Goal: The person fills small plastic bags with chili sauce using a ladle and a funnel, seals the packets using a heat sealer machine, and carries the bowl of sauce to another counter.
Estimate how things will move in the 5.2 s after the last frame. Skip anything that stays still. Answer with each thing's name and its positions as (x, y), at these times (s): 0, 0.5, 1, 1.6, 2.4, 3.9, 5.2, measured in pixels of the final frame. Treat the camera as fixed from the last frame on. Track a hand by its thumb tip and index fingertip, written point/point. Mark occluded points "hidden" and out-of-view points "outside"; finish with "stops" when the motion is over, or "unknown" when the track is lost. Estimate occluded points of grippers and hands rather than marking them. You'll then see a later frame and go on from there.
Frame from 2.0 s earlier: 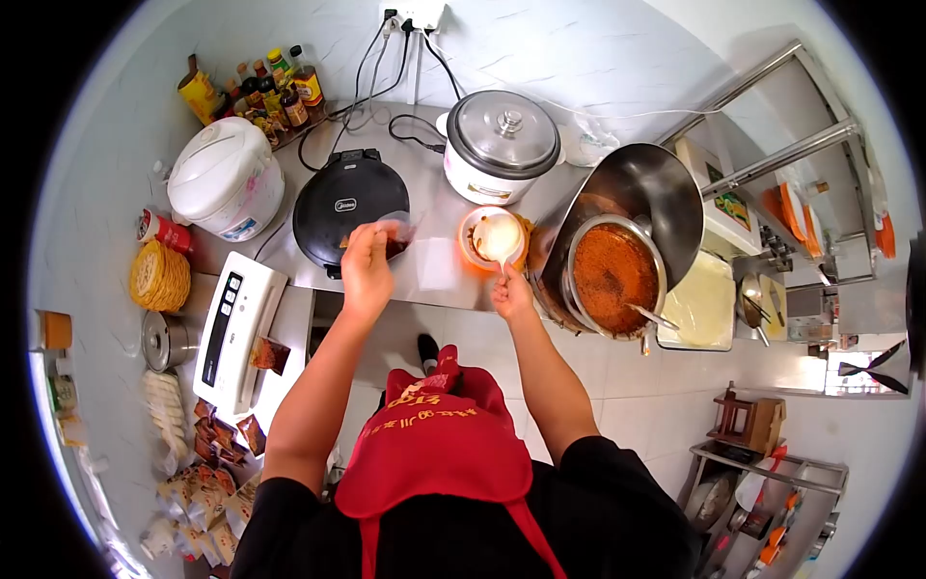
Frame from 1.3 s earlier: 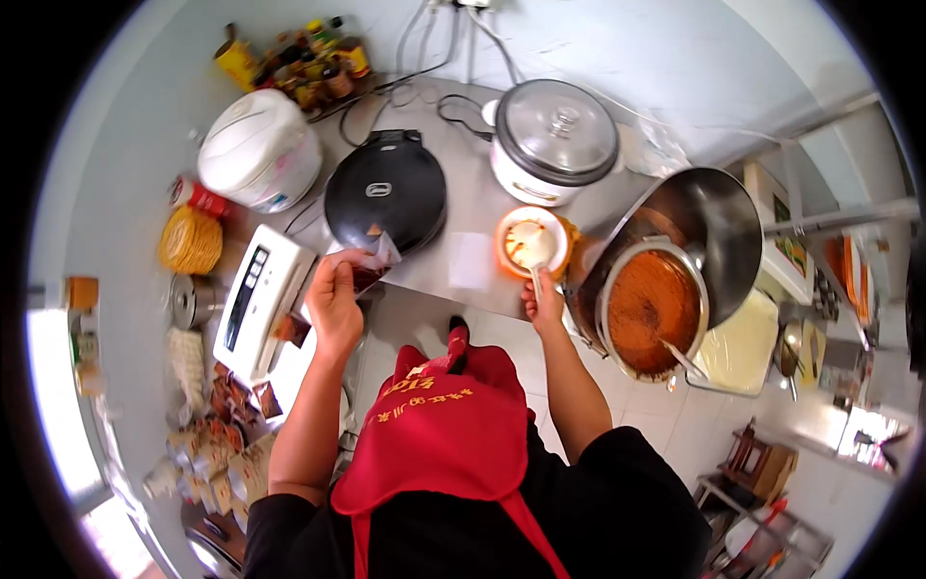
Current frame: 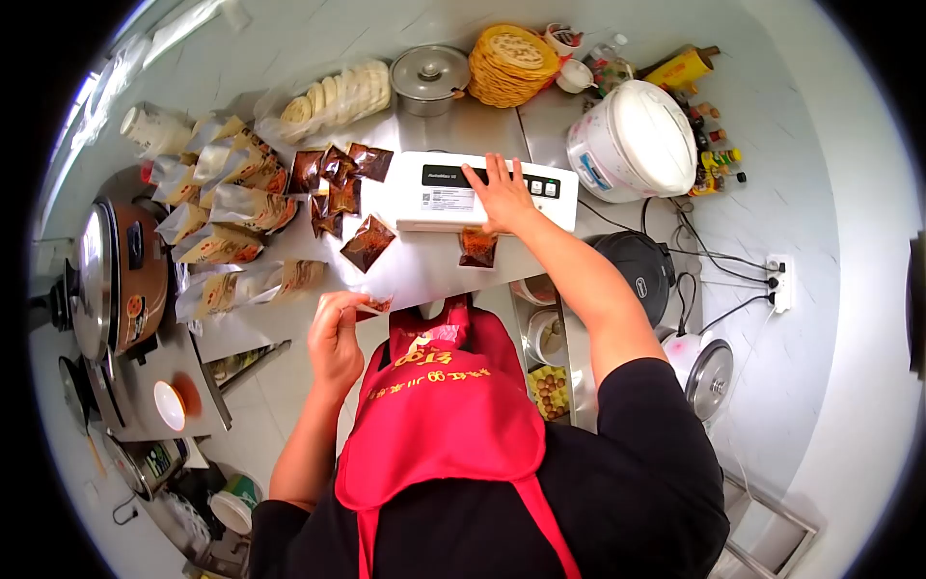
white heat sealer lid: (486, 190) (473, 163) (489, 147) (497, 148) stops
small chili sauce packet: (373, 305) (412, 255) (427, 248) (395, 283) (365, 300) (492, 241) (487, 246)
small chili sauce packet: (477, 248) (477, 248) (477, 248) (477, 246) (364, 244) (372, 241) (372, 241)
left hand: (351, 305)/(361, 301) (388, 256)/(397, 255) (401, 252)/(409, 250) (372, 278)/(384, 278) (339, 296)/(355, 295) (475, 238)/(476, 239) (475, 248)/(461, 245)
right hand: (489, 227)/(468, 165) (504, 183)/(473, 151) (502, 140)/(493, 141) (475, 251)/(502, 245) (389, 243)/(384, 242) (510, 240)/(505, 241) (504, 228)/(504, 234)

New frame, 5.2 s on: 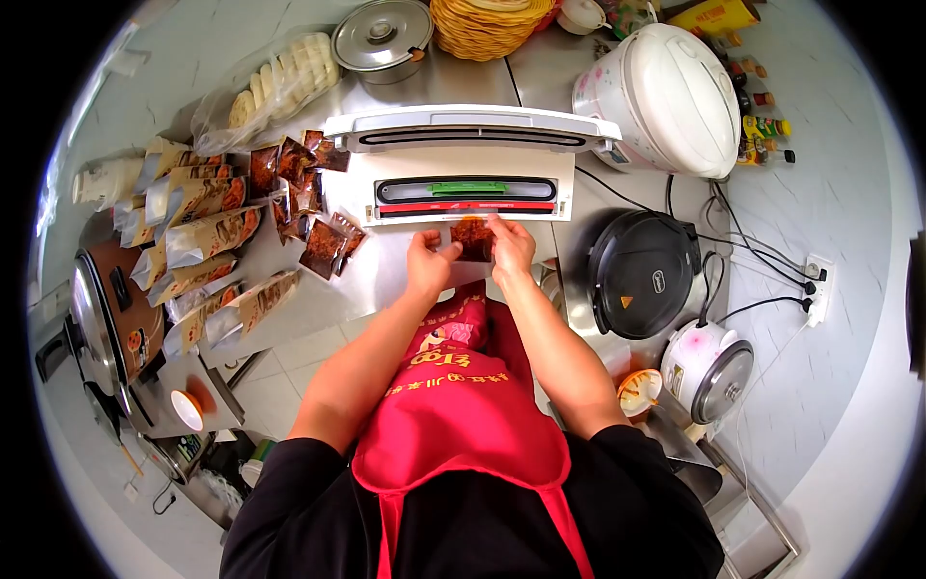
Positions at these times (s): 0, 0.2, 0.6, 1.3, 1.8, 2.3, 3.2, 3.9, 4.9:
white heat sealer lid: (470, 126) (470, 126) (470, 126) (463, 149) (461, 170) (460, 172) (644, 402) stops
small clear plastic bag: hidden hidden hidden (609, 364) (609, 364) (609, 364) (609, 364) (609, 364) (623, 421)
left hand: (457, 242)/(441, 237) (462, 266)/(442, 243) (464, 259)/(445, 242) (463, 259)/(443, 241) (463, 259)/(444, 241) (463, 259)/(444, 242) (452, 281)/(439, 259) (567, 386)/(573, 371) (643, 434)/(639, 432)
right hand: (491, 214)/(492, 222) (491, 213)/(491, 222) (509, 218)/(514, 223) (535, 175)/(523, 154) (514, 201)/(496, 187) (503, 209)/(494, 193) (564, 381)/(571, 383) (590, 368)/(594, 371) (614, 444)/(614, 444)

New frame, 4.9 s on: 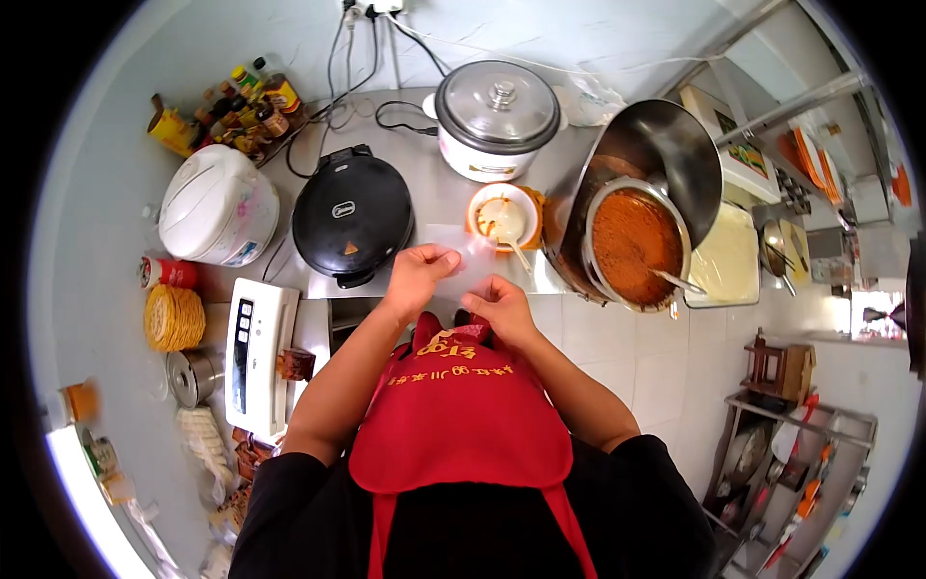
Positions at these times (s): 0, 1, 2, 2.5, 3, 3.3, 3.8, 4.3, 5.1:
cream plastic funnel with handle: (502, 220) (502, 220) (502, 220) (502, 220) (502, 220) (502, 220) (501, 216) (511, 218) (528, 208)
small clear plastic bag: (463, 271) (455, 266) (480, 285) (474, 268) (479, 263) (476, 263) (457, 265) (465, 258) (481, 233)
left hand: (456, 258)/(460, 260) (444, 274)/(437, 263) (483, 311)/(496, 291) (464, 262)/(463, 256) (455, 259)/(455, 251) (455, 259)/(450, 253) (445, 261)/(440, 258) (442, 245)/(437, 243) (463, 230)/(459, 227)
right hand: (466, 298)/(472, 295) (472, 297)/(475, 268) (502, 313)/(495, 309) (487, 281)/(493, 273) (537, 269)/(540, 270) (537, 256)/(530, 268) (520, 246)/(510, 259) (527, 262)/(527, 269) (563, 269)/(572, 265)

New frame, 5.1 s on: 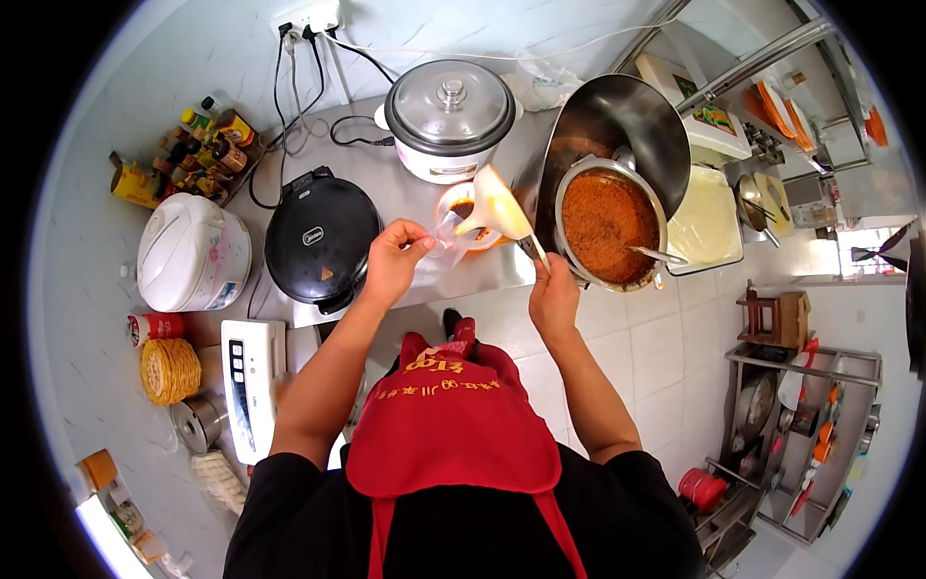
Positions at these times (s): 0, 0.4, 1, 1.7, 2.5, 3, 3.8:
cream plastic funnel with handle: (493, 207) (467, 227) (486, 257) (524, 280) (562, 246) (549, 274) (565, 276)
small clear plastic bag: (450, 239) (453, 265) hidden hidden (608, 313) hidden hidden
left hand: (430, 241)/(426, 239) (447, 261)/(443, 242) (478, 276)/(457, 252) (546, 313)/(536, 282) (600, 294)/(583, 256) (551, 293)/(540, 260) (557, 294)/(549, 267)
right hand: (537, 263)/(545, 258) (538, 265)/(544, 259) (550, 347)/(570, 319) (664, 238)/(665, 236) (663, 256)/(664, 252) (684, 248)/(681, 248) (700, 249)/(694, 251)

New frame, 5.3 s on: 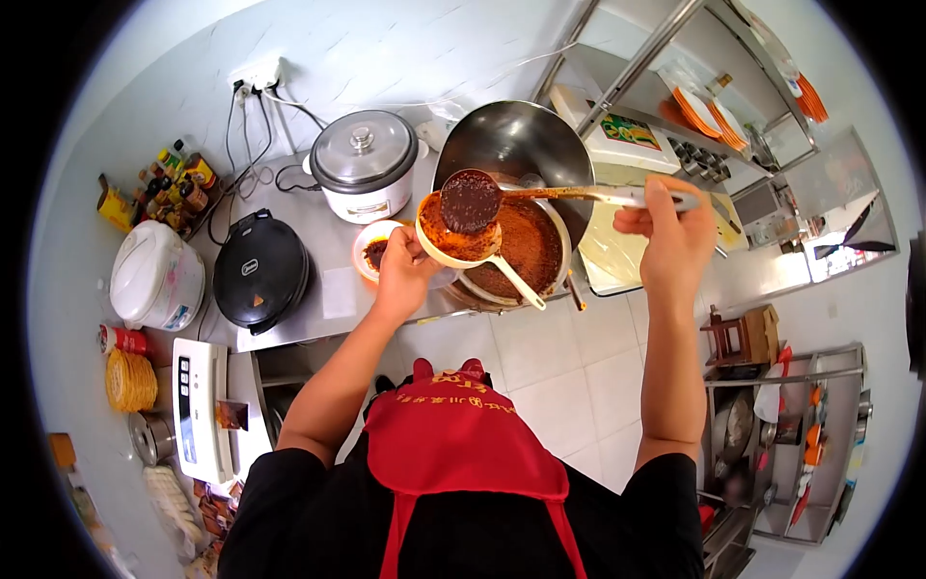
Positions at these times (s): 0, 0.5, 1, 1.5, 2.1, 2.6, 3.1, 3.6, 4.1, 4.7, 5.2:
cream plastic funnel with handle: (457, 232) (454, 218) (452, 217) (442, 218) (448, 221) (451, 220) (450, 221) (445, 217) (449, 217) (452, 227) (427, 254)
long metal ladle: (547, 194) (538, 228) (532, 239) (518, 291) (522, 284) (525, 256) (519, 271) (511, 274) (526, 278) (588, 214) (559, 246)
left hand: (443, 254)/(425, 238) (439, 241)/(420, 224) (439, 238)/(420, 222) (432, 241)/(412, 226) (437, 247)/(416, 231) (437, 244)/(416, 230) (437, 246)/(413, 234) (437, 244)/(413, 228) (439, 244)/(417, 229) (436, 248)/(418, 235) (416, 274)/(399, 259)
right hand: (656, 184)/(646, 184) (655, 319)/(669, 303) (604, 315)/(619, 306) (607, 356)/(615, 351) (582, 352)/(598, 345) (595, 332)/(603, 321) (583, 336)/(588, 329) (581, 343)/(585, 340) (596, 346)/(601, 341) (679, 255)/(670, 252) (595, 250)/(592, 251)

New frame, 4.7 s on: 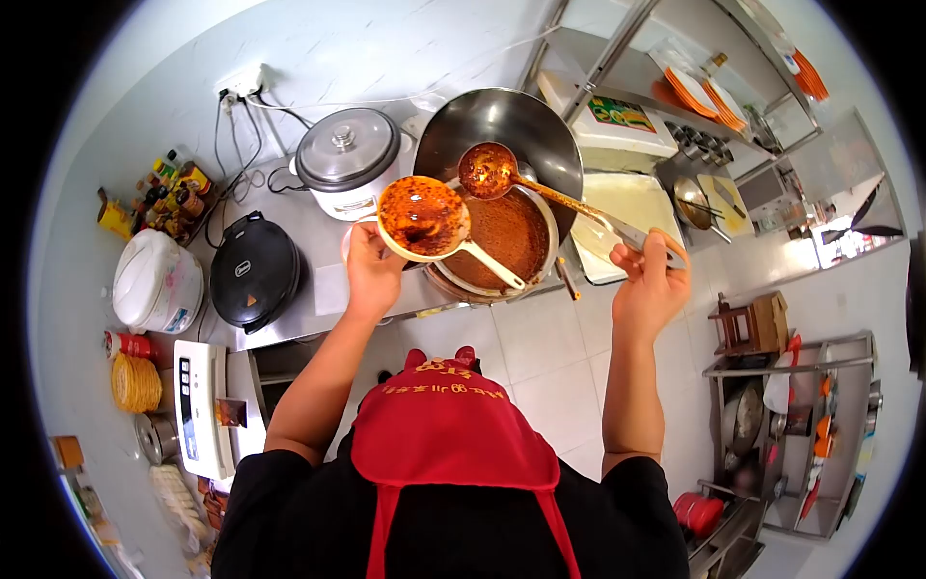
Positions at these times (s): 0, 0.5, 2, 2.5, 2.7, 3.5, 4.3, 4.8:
cream plastic funnel with handle: (422, 219) (399, 247) (433, 225) (436, 214) (436, 209) (424, 203) (418, 203) (418, 207)
long metal ladle: (557, 197) (539, 233) (518, 199) (533, 194) (527, 196) (476, 259) (470, 257) (504, 214)
left hand: (408, 241)/(389, 229) (389, 268)/(371, 254) (419, 247)/(399, 233) (423, 238)/(400, 223) (423, 236)/(399, 219) (414, 229)/(390, 213) stops
right hand: (659, 237)/(651, 234) (577, 236)/(574, 238) (629, 207)/(625, 204) (675, 293)/(695, 271) (667, 338)/(696, 317) (565, 328)/(568, 318) (550, 323)/(550, 318) (622, 276)/(628, 264)

